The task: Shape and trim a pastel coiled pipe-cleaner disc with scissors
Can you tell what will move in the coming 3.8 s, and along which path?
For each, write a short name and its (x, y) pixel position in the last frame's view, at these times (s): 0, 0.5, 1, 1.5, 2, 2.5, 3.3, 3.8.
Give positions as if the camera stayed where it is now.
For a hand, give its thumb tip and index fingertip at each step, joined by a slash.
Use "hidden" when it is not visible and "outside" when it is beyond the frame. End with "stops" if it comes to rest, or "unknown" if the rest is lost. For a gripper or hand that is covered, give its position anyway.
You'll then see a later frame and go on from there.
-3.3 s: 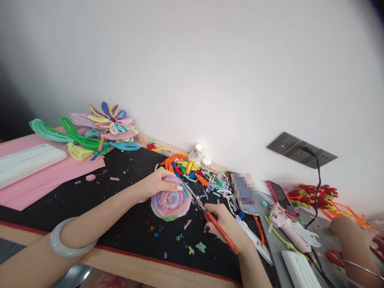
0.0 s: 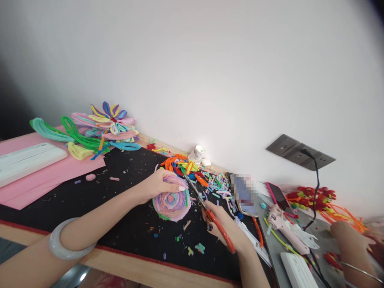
pastel coiled pipe-cleaner disc: (172, 198) (171, 200) (175, 193) (175, 192) (175, 192) (176, 190) (174, 194) (174, 198)
left hand: (185, 189)/(181, 190) (185, 192)/(182, 193) (185, 183)/(185, 184) (185, 180)/(185, 181) (184, 179)/(183, 182) (184, 177)/(184, 180) (186, 182)/(185, 185) (186, 186)/(185, 190)
right hand: (203, 225)/(210, 222) (196, 224)/(211, 223) (201, 216)/(214, 220) (203, 219)/(209, 221) (197, 218)/(208, 219) (197, 218)/(207, 217) (200, 223)/(212, 221) (199, 224)/(212, 221)

